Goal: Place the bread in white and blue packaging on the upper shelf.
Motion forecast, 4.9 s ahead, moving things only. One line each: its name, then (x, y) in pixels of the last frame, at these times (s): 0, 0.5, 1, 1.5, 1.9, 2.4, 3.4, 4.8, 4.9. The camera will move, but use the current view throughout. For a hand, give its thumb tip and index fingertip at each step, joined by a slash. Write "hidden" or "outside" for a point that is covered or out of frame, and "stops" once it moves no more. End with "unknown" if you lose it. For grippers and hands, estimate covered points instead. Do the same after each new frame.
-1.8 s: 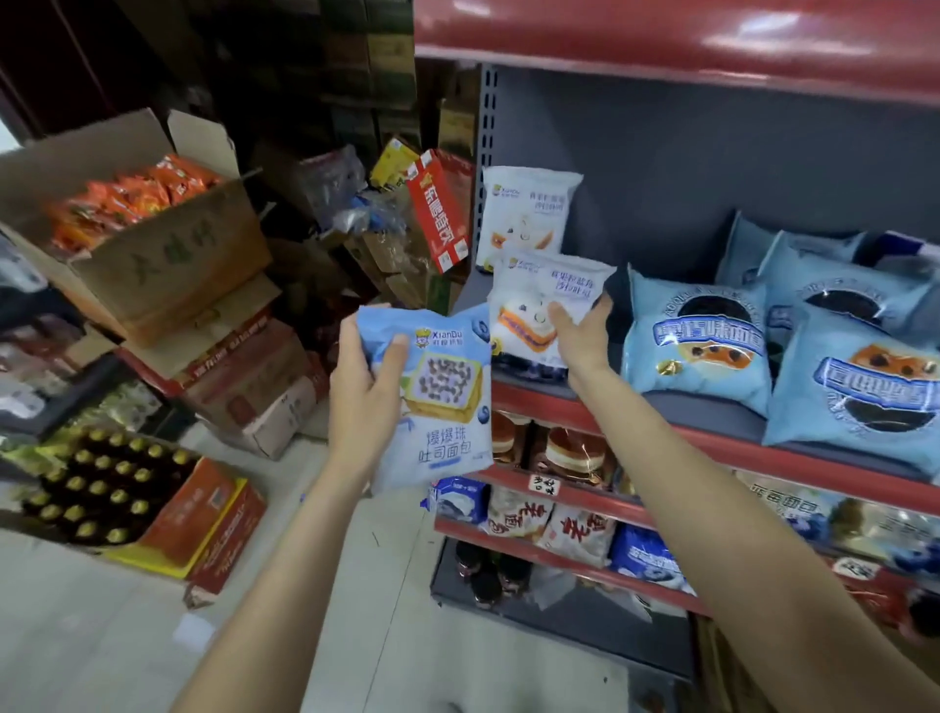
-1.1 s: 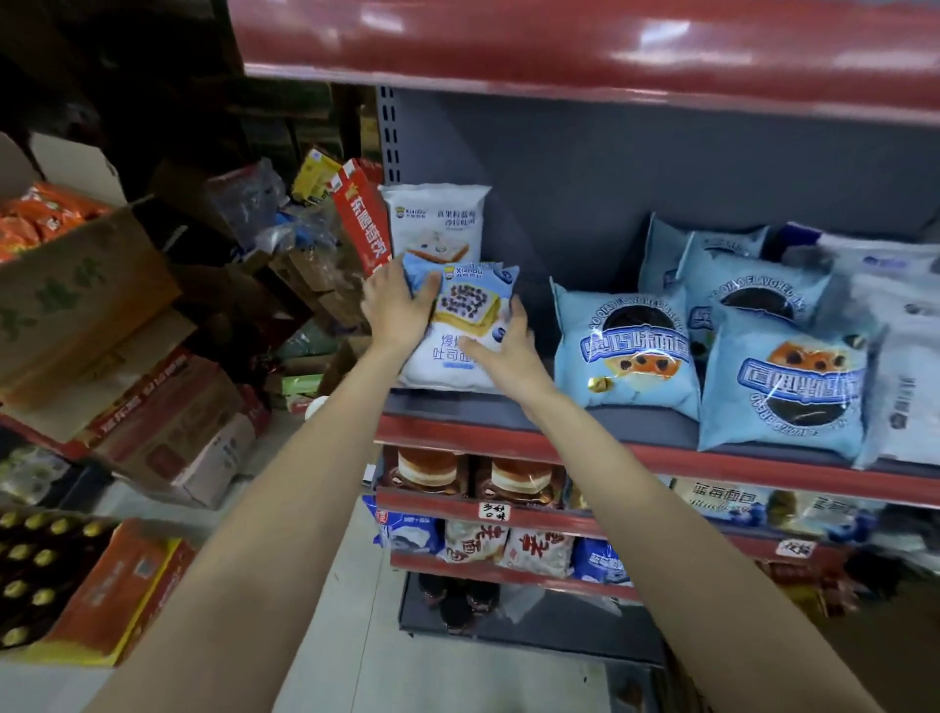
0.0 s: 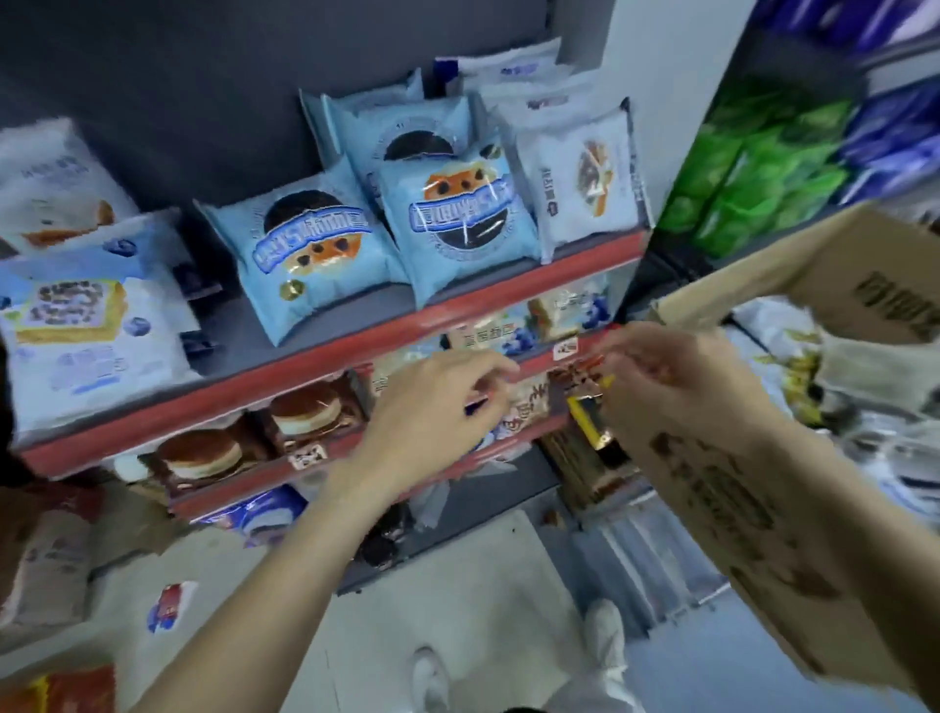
blue and white toast packet: hidden (777, 369) (771, 340) (791, 329) (862, 322) outside (64, 151) (160, 231) (132, 217)
blue and white toast packet: hidden (746, 420) (774, 409) (777, 374) (779, 369) (825, 257) (87, 328) outside outside
left hand: (509, 380)/(520, 370) (748, 358)/(746, 338) (737, 418)/(738, 394) (761, 367)/(775, 351) (741, 378)/(791, 351) (781, 287)/(750, 238) (48, 311)/(11, 306) (157, 251)/(197, 217) (128, 268)/(178, 235)
right hand: (611, 351)/(593, 351) (769, 400)/(759, 354) (773, 353)/(767, 317) (790, 363)/(783, 322) (846, 353)/(856, 304) (904, 250)/outside (185, 214)/(51, 121) (207, 212)/(192, 158) (210, 224)/(183, 127)

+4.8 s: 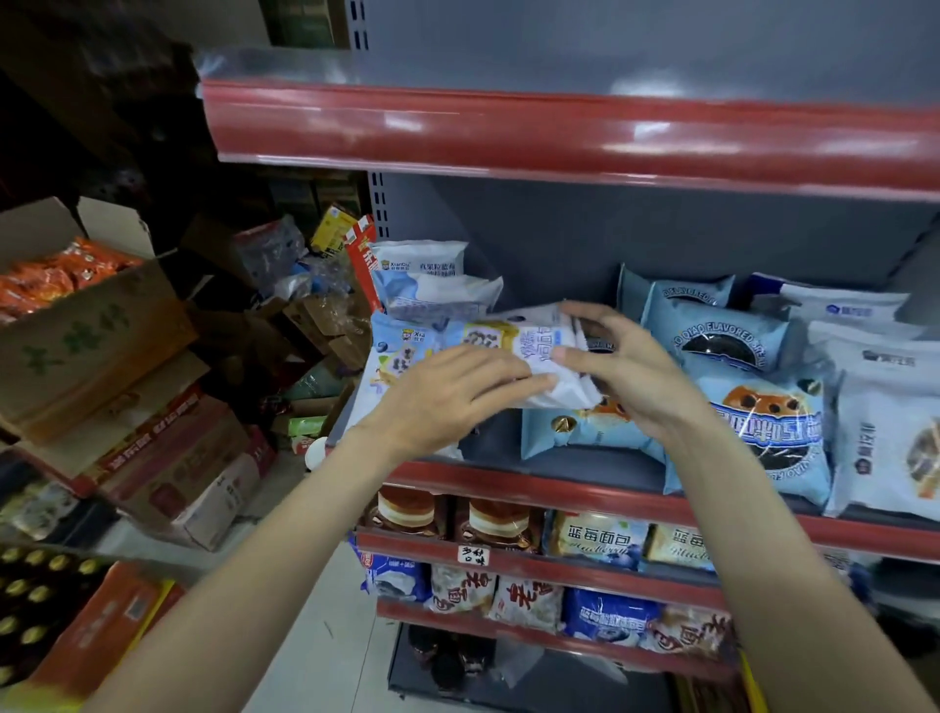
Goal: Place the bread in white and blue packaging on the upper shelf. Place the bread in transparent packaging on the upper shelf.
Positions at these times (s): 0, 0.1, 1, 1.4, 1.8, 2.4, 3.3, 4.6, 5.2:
blue and white toast packet: (514, 357) (498, 338) (425, 284) stops
blue and white toast packet: (394, 368) (394, 368) (417, 388) (417, 403) stops
left hand: (502, 368)/(547, 360) (472, 367)/(519, 361) (428, 366)/(380, 316) (430, 336)/(419, 307) (562, 420)/(576, 411) outside outside outside outside
right hand: (549, 354)/(552, 310) (542, 360)/(558, 288) (486, 302)/(483, 238) (523, 325)/(511, 296) (668, 478)/(653, 457) outside outside outside outside

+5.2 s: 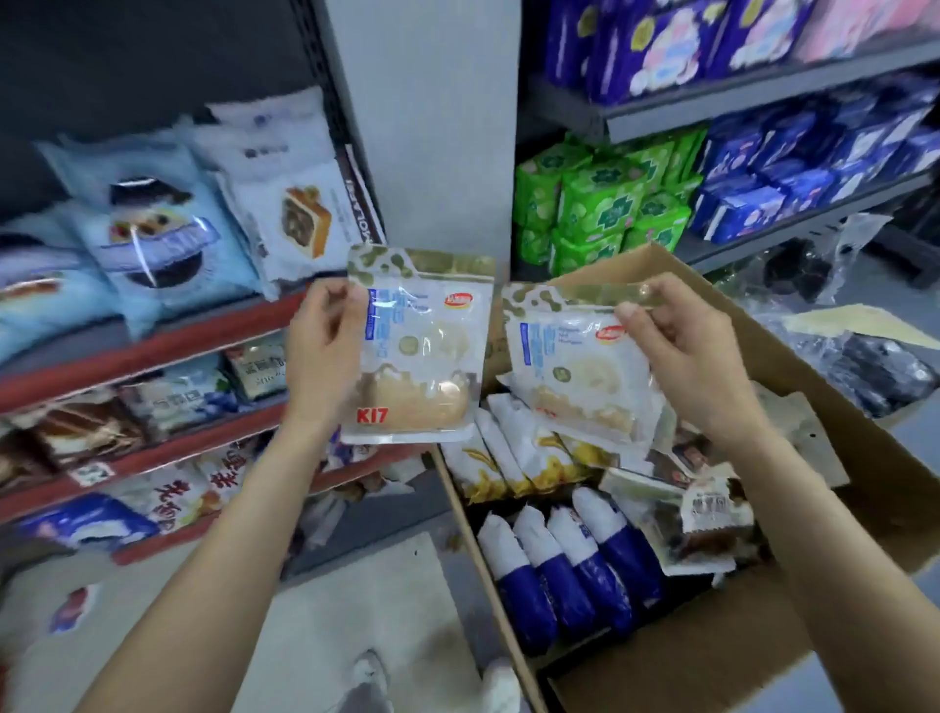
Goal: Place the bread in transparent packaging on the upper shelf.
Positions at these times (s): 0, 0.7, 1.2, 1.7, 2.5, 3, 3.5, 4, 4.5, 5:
transparent milk bun pouch: (419, 348) outside outside outside outside hidden hidden hidden outside outside
transparent milk bun pouch: (583, 368) outside outside outside outside outside outside outside stops
left hand: (358, 286)/(369, 295) outside outside outside outside outside outside outside (150, 355)/(163, 353) (510, 421)/(525, 408)
right hand: (616, 301)/(630, 319) outside outside outside outside outside outside outside (209, 358)/(217, 359) (629, 459)/(616, 441)

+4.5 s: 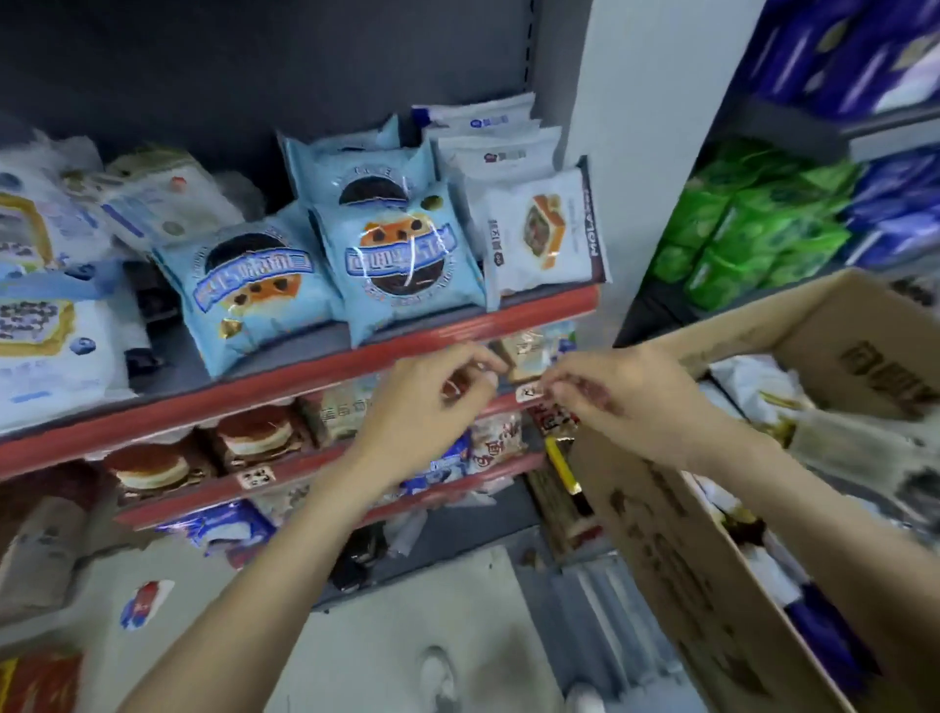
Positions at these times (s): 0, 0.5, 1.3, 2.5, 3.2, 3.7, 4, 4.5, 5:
transparent chocolate bun pouch: (852, 448) (852, 448) (891, 447) (843, 411) (398, 368) (51, 269) (117, 331) (129, 316) (118, 305)
transparent chocolate bun pouch: hidden outside outside (919, 502) (656, 411) (218, 258) (195, 192) (226, 176) (213, 148)
left hand: (495, 374)/(508, 373) (816, 472)/(829, 459) (877, 456)/(829, 416) (798, 365)/(779, 364) (274, 300)/(279, 305) outside (29, 295)/(23, 291) (112, 311)/(87, 305) (98, 301)/(77, 295)
right hand: (555, 382)/(544, 382) (931, 525)/(909, 503) outside/(916, 463) outside/(926, 466) (633, 303)/(645, 272) (263, 159)/(278, 196) (245, 148)/(233, 146) (269, 190)/(305, 117) (222, 203)/(248, 145)

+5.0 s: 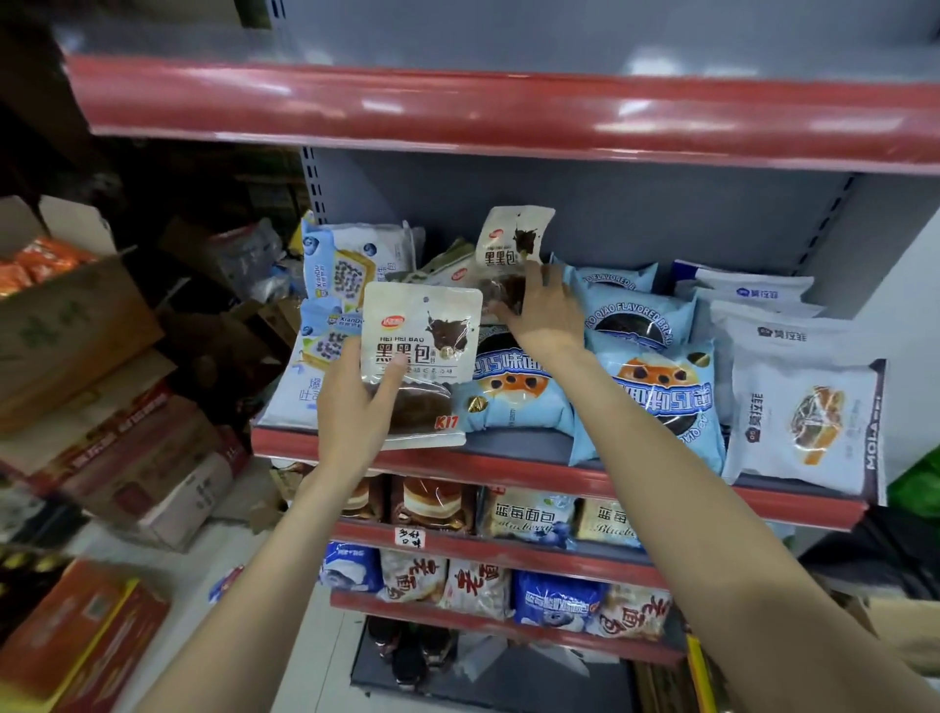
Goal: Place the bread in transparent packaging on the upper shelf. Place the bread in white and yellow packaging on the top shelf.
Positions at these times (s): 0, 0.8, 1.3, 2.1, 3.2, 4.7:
transparent chocolate bun pouch: (419, 363) (489, 265) (458, 266) (497, 369) (498, 383) (498, 383)
left hand: (401, 353)/(389, 343) (474, 305)/(443, 267) (442, 319)/(437, 287) (489, 425)/(483, 356) outside outside/(933, 658)
right hand: (494, 297)/(529, 259) (488, 320)/(507, 270) (469, 332)/(495, 269) (527, 429)/(518, 372) outside outside

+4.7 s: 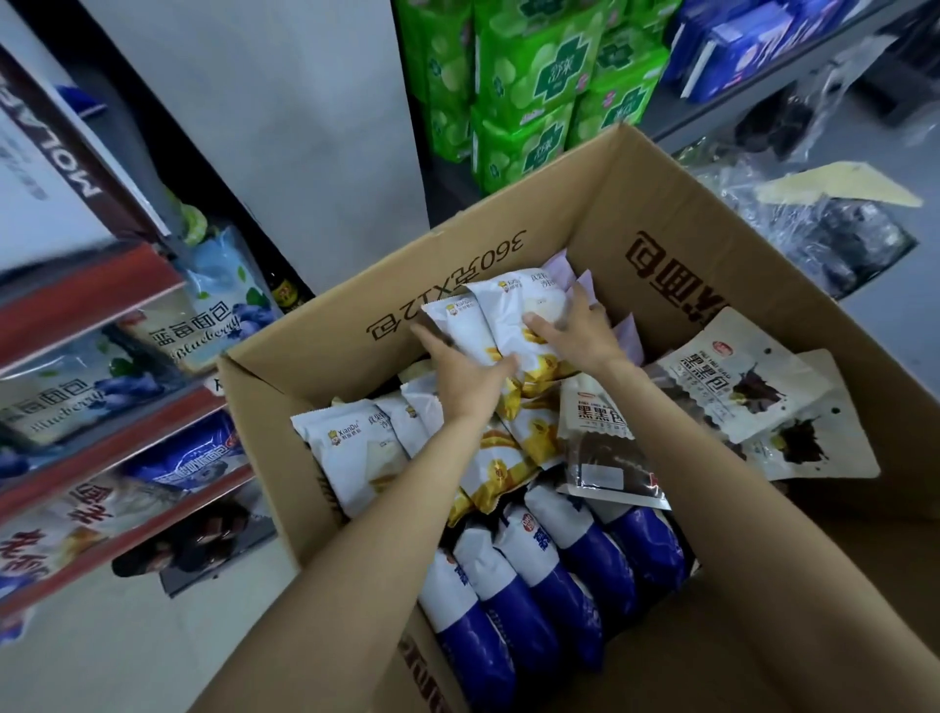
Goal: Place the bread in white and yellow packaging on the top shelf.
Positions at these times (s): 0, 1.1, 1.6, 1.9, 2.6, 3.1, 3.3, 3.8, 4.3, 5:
pair of white and yellow bread packets: (477, 441) (477, 441) (477, 441) (477, 441) (477, 441) (477, 441) (477, 441) (477, 441) (487, 426) (483, 417)

